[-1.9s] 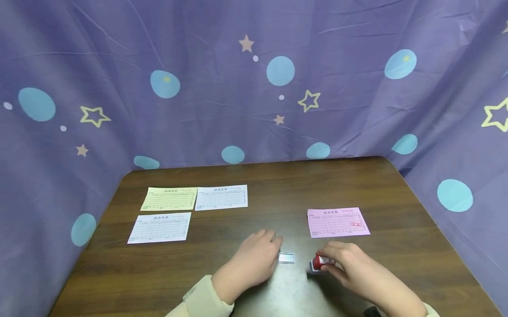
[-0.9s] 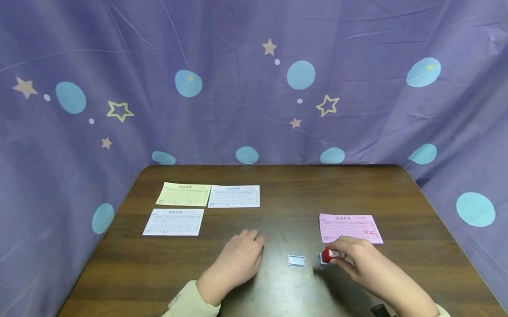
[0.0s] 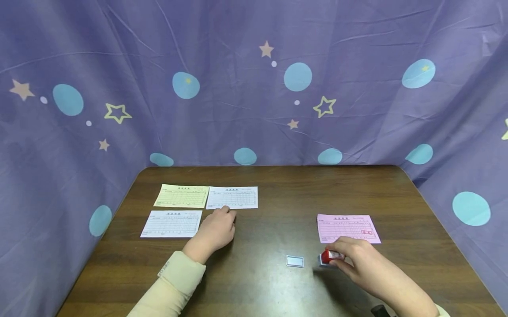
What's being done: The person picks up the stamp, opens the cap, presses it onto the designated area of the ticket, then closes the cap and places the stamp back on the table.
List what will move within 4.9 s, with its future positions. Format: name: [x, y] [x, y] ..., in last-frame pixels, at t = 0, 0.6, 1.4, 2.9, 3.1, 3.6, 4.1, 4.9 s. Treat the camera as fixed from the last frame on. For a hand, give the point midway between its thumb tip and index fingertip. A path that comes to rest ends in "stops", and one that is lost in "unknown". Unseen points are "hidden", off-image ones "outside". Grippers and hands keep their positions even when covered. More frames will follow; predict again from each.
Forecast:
white paper ticket: [233, 197] [233, 197] [240, 203] [251, 213] [252, 214] [255, 219] [259, 223] [262, 227]
left hand: [227, 221] [214, 216] [222, 223] [233, 235] [234, 237] [236, 242] [239, 247] [242, 252]
right hand: [320, 258] [322, 258] [320, 256] [320, 255] [320, 255] [319, 254] [319, 252] [318, 248]

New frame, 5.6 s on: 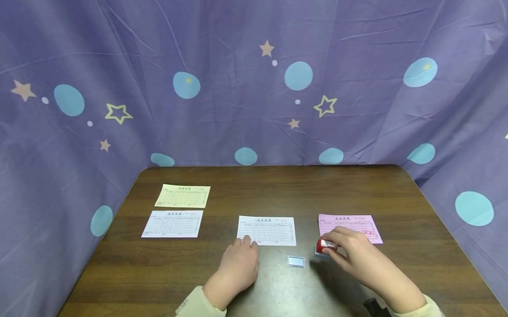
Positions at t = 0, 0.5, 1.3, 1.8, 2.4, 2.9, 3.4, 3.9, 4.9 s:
red and white stamp: [325, 247] [322, 245] [315, 241] [308, 236] [300, 234] stops
white paper ticket: [267, 231] [269, 233] [273, 234] [277, 235] stops
left hand: [250, 253] [252, 255] [257, 256] [261, 258] [262, 258] [262, 257] [261, 257] [262, 258] [259, 261]
right hand: [315, 246] [313, 244] [307, 241] [298, 236] [289, 234] stops

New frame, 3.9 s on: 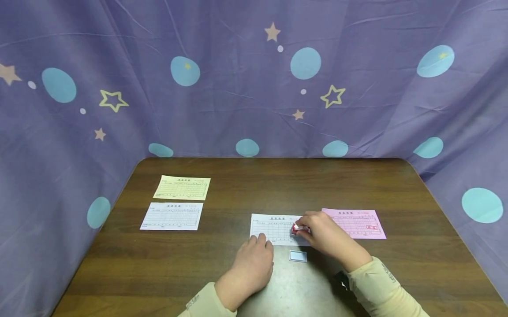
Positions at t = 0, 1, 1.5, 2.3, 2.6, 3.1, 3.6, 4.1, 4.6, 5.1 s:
red and white stamp: [298, 230] [299, 230] [299, 230] [321, 232] [325, 236] [325, 239] [325, 240] stops
white paper ticket: [280, 230] [280, 229] [280, 230] [282, 224] [283, 217] [287, 211] [287, 210] [292, 205] [297, 202] [301, 198]
left hand: [264, 254] [260, 256] [259, 257] [262, 251] [265, 244] [268, 236] [265, 237] [270, 232] [275, 227] [279, 224]
right hand: [290, 231] [291, 231] [291, 231] [314, 231] [318, 235] [320, 237] [321, 239] [322, 240] stops

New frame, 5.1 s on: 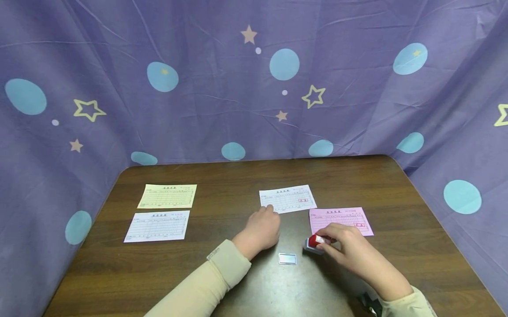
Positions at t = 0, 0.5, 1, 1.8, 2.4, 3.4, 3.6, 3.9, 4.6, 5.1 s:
white paper ticket: [287, 199] [294, 198] [300, 196] [305, 194] [308, 194] [319, 196] [319, 194] [320, 192] [322, 192] [324, 193]
left hand: [267, 227] [273, 224] [279, 223] [284, 223] [282, 223] [289, 219] [291, 217] [293, 216] stops

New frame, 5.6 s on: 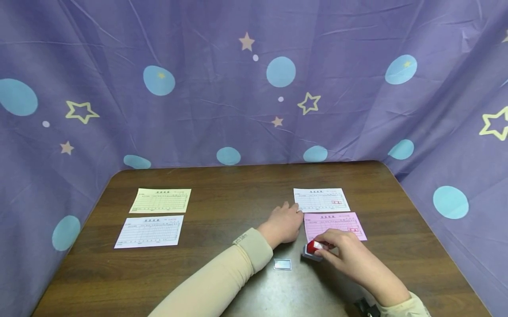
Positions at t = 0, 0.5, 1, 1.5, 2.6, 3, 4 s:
left hand: [293, 220] [287, 224] [273, 237] [258, 242] [232, 260] [228, 259] [197, 245]
right hand: [308, 249] [308, 248] [304, 249] [302, 250] [300, 251] stops

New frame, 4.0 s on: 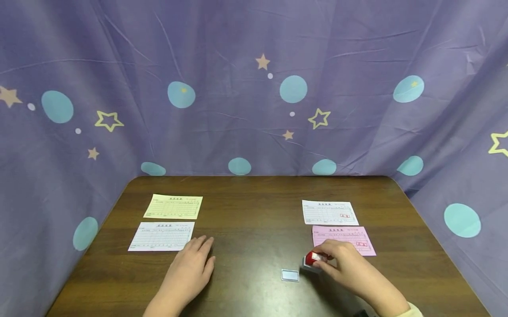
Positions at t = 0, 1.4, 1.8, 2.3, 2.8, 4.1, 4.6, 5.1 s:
white paper ticket: [162, 236] [163, 236] [161, 235] [164, 236] [171, 239] [197, 241] [207, 241] [215, 241]
left hand: [208, 249] [153, 246] [147, 250] [152, 256] [160, 262] [185, 264] [196, 262] [204, 262]

